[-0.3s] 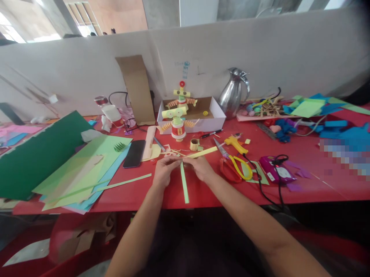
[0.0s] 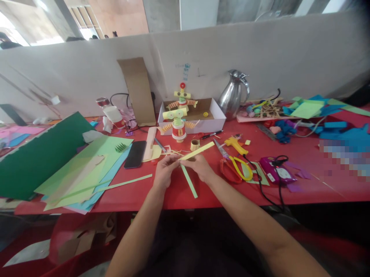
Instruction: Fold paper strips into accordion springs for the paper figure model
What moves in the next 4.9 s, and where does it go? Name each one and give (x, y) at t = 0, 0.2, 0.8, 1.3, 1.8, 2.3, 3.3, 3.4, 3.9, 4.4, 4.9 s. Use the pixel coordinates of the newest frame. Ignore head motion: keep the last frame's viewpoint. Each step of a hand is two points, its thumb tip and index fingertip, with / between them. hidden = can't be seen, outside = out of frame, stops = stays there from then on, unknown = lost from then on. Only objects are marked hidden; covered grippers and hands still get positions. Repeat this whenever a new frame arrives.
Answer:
joined yellow and green paper strips: (182, 160) (182, 160) (181, 160) (183, 161) (176, 158) (179, 158) (183, 160) (183, 160) (182, 159) (181, 160) (167, 156)
left hand: (181, 161)/(180, 157) (180, 160)/(179, 156) (180, 160)/(179, 162) (182, 164)/(181, 162) (177, 158)/(176, 157) (180, 159)/(178, 157) (180, 161)/(181, 158) (180, 161)/(181, 159) (180, 161)/(178, 157) (181, 162)/(179, 158) (169, 155)/(167, 157)
right hand: (180, 161)/(180, 160) (180, 162)/(180, 160) (180, 165)/(178, 164) (184, 164)/(181, 166) (176, 165)/(176, 154) (181, 158)/(180, 160) (183, 159)/(183, 159) (183, 159)/(183, 159) (182, 159)/(180, 158) (181, 161)/(178, 160) (171, 179)/(176, 182)

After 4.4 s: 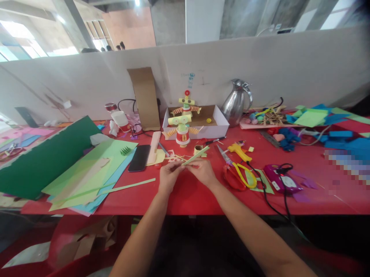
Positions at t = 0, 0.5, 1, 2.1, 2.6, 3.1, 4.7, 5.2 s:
joined yellow and green paper strips: (184, 165) (171, 160) (180, 162) (184, 164) (184, 165) (186, 167) (175, 161) (182, 162)
left hand: (185, 166)/(183, 162) (173, 159)/(171, 161) (180, 164)/(177, 165) (183, 166)/(182, 163) (183, 166)/(182, 163) (185, 167)/(183, 165) (178, 160)/(174, 162) (183, 163)/(179, 162)
right hand: (185, 166)/(182, 165) (175, 183)/(179, 186) (182, 163)/(180, 162) (185, 165)/(186, 164) (186, 164)/(187, 164) (186, 165)/(187, 165) (180, 166)/(193, 147) (183, 165)/(184, 157)

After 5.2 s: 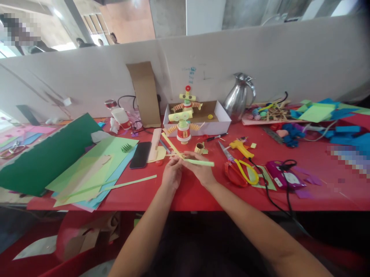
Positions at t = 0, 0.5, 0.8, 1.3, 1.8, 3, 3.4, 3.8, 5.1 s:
right hand: (184, 161)/(185, 153) (188, 159)/(189, 157) (188, 159)/(190, 158) (190, 159)/(190, 159) (191, 161)/(189, 153) (187, 159)/(186, 158) (188, 159)/(189, 158) (188, 159)/(189, 158) (188, 158)/(188, 155)

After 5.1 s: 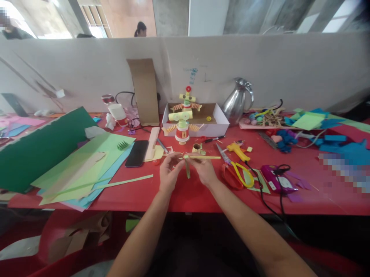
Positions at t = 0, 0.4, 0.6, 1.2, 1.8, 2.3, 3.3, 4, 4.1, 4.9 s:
joined yellow and green paper strips: (187, 158) (186, 160) (184, 160) (183, 162) (185, 162) (181, 165) (185, 167) (183, 162) (183, 162) (179, 158)
left hand: (184, 162)/(180, 155) (185, 162)/(184, 155) (183, 162)/(182, 157) (183, 163)/(181, 164) (184, 164)/(182, 160) (183, 164)/(183, 161) (183, 164)/(182, 162) (181, 162)/(180, 159) (181, 162)/(180, 158) (177, 159)/(175, 156)
right hand: (187, 159)/(186, 156) (185, 160)/(184, 158) (184, 161)/(185, 160) (182, 167)/(182, 170) (186, 165)/(185, 162) (187, 164)/(184, 163) (188, 166)/(183, 166) (187, 164)/(180, 161) (186, 164)/(179, 161) (192, 164)/(187, 164)

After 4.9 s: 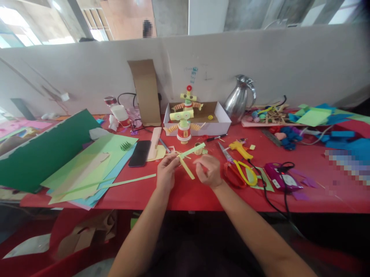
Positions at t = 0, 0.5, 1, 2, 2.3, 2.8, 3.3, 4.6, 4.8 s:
joined yellow and green paper strips: (181, 157) (186, 161) (189, 162) (187, 166) (180, 158) (184, 158) stops
left hand: (179, 158)/(177, 155) (187, 162)/(184, 160) (190, 165)/(186, 162) (188, 163)/(185, 161) (180, 158)/(176, 156) (183, 161)/(179, 158) (182, 161)/(178, 159) (184, 160)/(182, 159) (182, 159)/(181, 159)
right hand: (194, 163)/(189, 163) (187, 162)/(186, 162) (189, 165)/(188, 164) (191, 163)/(185, 164) (194, 161)/(195, 163) (185, 160)/(185, 160) (184, 161)/(184, 160) (186, 161)/(183, 160) (187, 163)/(181, 161)

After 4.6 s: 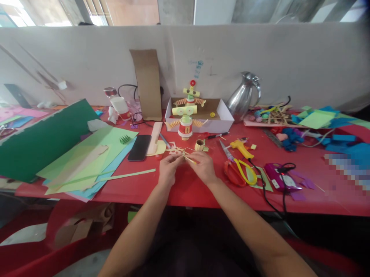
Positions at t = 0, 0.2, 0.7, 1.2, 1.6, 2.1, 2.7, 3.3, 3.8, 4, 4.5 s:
joined yellow and green paper strips: (184, 155) (184, 157) (185, 156) (187, 157) (188, 156) (193, 150) (189, 153) stops
left hand: (185, 156)/(183, 155) (183, 155)/(182, 155) (186, 156)/(184, 154) (186, 158)/(184, 151) (184, 157)/(179, 152) (194, 155)/(194, 148) (186, 154)/(189, 154) (186, 155)/(185, 155) (186, 154)/(184, 156) (187, 155)/(186, 156) (189, 156)/(188, 159)
right hand: (187, 158)/(183, 157) (188, 160)/(182, 157) (191, 157)/(187, 155) (189, 159)/(187, 154) (187, 159)/(186, 155) (195, 150)/(194, 151) (188, 154)/(188, 154) (191, 152)/(189, 153) (191, 157)/(188, 156) (191, 156)/(189, 157) (190, 156)/(192, 157)

